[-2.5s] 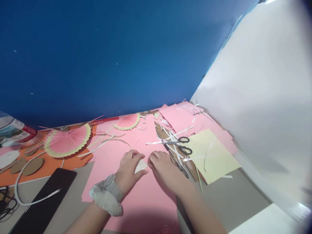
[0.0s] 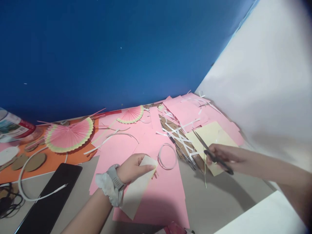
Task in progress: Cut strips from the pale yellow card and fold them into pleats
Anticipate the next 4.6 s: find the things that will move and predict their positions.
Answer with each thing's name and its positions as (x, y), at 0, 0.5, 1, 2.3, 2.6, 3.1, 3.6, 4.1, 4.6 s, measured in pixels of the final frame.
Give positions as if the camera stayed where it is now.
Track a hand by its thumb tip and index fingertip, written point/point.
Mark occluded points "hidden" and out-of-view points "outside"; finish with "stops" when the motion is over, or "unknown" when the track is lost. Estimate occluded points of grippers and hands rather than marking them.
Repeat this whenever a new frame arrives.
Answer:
black-handled scissors: hidden (184, 187) (176, 180) (170, 178) stops
left hand: (156, 168)/(159, 164) (155, 164)/(154, 170) (156, 166)/(156, 175) stops

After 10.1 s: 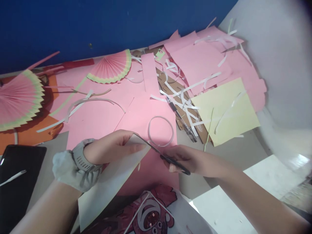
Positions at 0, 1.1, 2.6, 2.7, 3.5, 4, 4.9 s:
black-handled scissors: hidden (177, 166) (179, 180) (180, 179) (167, 147) (175, 167) (150, 160)
pale yellow card strip: (111, 181) (112, 212) stops
thin white tape roll: (160, 131) (160, 131) (133, 128) (128, 131) (103, 130) (109, 128) (112, 117)
left hand: (145, 146)/(144, 159) (137, 140)/(135, 117) (154, 160)/(154, 126) (147, 175)/(147, 127) (114, 129)/(103, 102) (126, 145)/(130, 132) (143, 164)/(127, 170)

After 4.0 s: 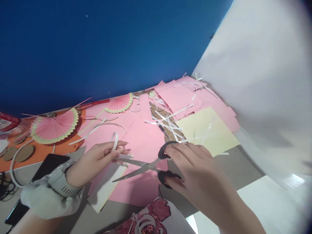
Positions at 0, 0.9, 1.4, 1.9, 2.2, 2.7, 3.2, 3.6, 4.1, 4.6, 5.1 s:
black-handled scissors: (152, 166) (139, 164) (139, 155) (161, 136) (152, 133) (123, 152) (131, 139) (137, 131) (134, 135) (128, 141) (139, 138)
pale yellow card strip: (107, 186) (107, 186) (107, 186) (107, 186) (107, 181) (104, 189) (115, 128) (114, 129) (100, 142) (103, 129) (112, 127)
thin white tape roll: (115, 143) (115, 137) stops
left hand: (123, 150)/(128, 144) (132, 163)/(122, 169) (130, 155)/(124, 162) (120, 135)/(112, 145) (120, 164)/(119, 154) (119, 164)/(117, 155) (119, 138)/(118, 134) (120, 135)/(119, 130) (125, 142)/(125, 134) (112, 140)/(117, 136) (122, 145)/(123, 139)
right hand: (165, 169)/(164, 156) (151, 164)/(149, 155) (150, 157)/(148, 148) (169, 138)/(165, 132) (159, 135)/(157, 130) (127, 158)/(126, 154) unknown

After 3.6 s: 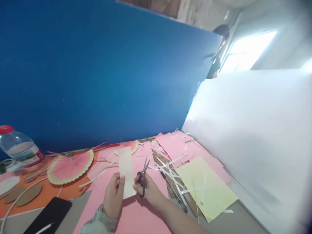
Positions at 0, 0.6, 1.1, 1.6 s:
black-handled scissors: (143, 175) (141, 179) (135, 186) (145, 183)
pale yellow card strip: (127, 172) (115, 183) (117, 171) (124, 170)
left hand: (127, 179)/(126, 173) (131, 186)/(131, 179) (121, 182)/(125, 180) (130, 189)/(130, 184)
right hand: (131, 185)/(137, 180) (129, 185)/(136, 181) (133, 193)/(128, 193) (132, 189)/(137, 193)

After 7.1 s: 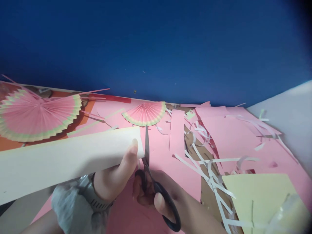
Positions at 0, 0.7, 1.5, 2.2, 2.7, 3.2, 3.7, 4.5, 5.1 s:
pale yellow card strip: (72, 161) (71, 163) (62, 165) (61, 164) (62, 164) (62, 163) (65, 163) stops
left hand: (133, 143)/(136, 157) (130, 142)/(134, 142) (129, 140)/(132, 139) (131, 141)/(132, 147) (132, 142)/(135, 143) (131, 140)/(134, 142) (131, 141)/(134, 147) (132, 140)/(136, 154) (129, 140)/(129, 153)
right hand: (155, 201)/(138, 200) (156, 201)/(143, 198) (149, 196)/(142, 197) (145, 194)/(137, 194) (145, 193)/(136, 189) (144, 190)/(138, 192) (145, 191)/(135, 187) (144, 190)/(138, 192) (142, 184)/(134, 181)

